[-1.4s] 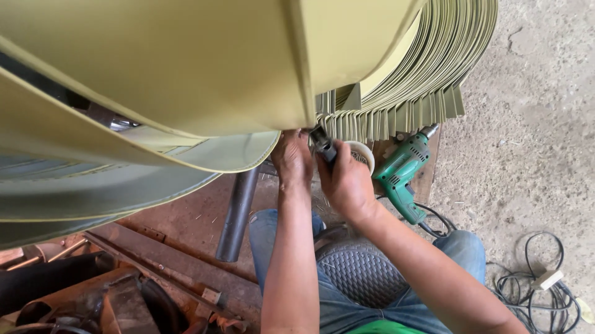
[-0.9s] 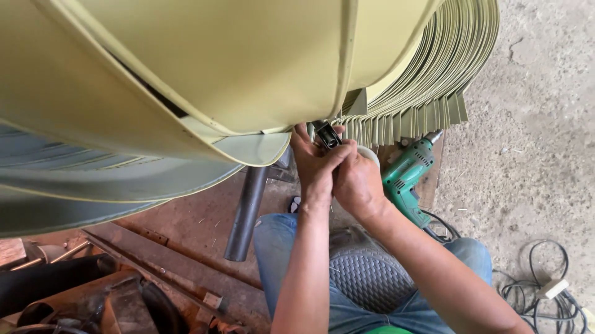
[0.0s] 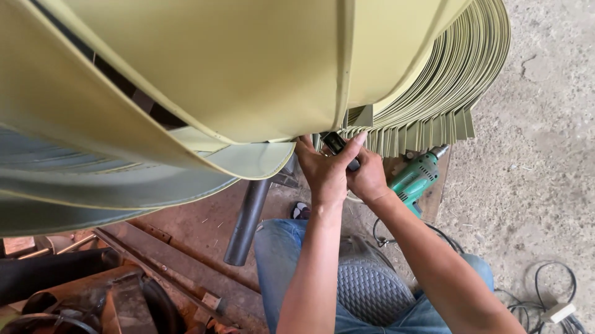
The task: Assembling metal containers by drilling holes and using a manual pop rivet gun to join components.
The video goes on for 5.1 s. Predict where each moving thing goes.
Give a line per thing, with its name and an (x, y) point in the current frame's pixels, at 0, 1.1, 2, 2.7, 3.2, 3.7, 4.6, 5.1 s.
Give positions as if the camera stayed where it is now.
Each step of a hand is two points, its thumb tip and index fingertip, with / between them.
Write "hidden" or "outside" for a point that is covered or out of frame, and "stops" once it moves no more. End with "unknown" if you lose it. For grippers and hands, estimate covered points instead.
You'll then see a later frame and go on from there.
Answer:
manual pop rivet gun with red handles: (340, 150) (335, 151) (340, 233) (299, 261) (312, 249) (320, 249) (318, 238) (353, 190)
small metal pop rivet: hidden hidden hidden hidden (345, 229) (358, 247) (342, 205) (329, 151)
left hand: (361, 139)/(316, 112) (355, 141)/(316, 112) (352, 259)/(337, 237) (305, 269)/(292, 258) (297, 260)/(295, 248) (294, 257)/(296, 254) (315, 264)/(296, 251) (359, 193)/(343, 186)
right hand: (340, 168)/(343, 149) (336, 173)/(342, 155) (333, 252)/(328, 234) (354, 166)/(355, 168) (371, 228)/(365, 221) (372, 249)/(374, 252) (309, 264)/(305, 256) (352, 216)/(358, 205)

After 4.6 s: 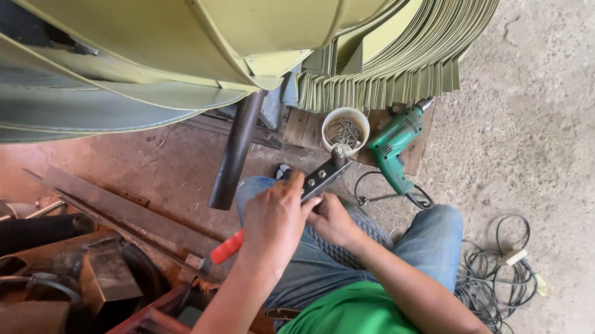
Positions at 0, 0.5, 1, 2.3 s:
manual pop rivet gun with red handles: (314, 183) (347, 143) (362, 115) (329, 162)
small metal pop rivet: (338, 150) (326, 104) (342, 81) hidden
left hand: (314, 199)/(296, 187) (354, 144)/(338, 139) (364, 114)/(351, 110) (273, 69)/(294, 71)
right hand: (305, 212)/(301, 204) (345, 168)/(351, 158) (363, 139)/(368, 131) (280, 69)/(290, 53)

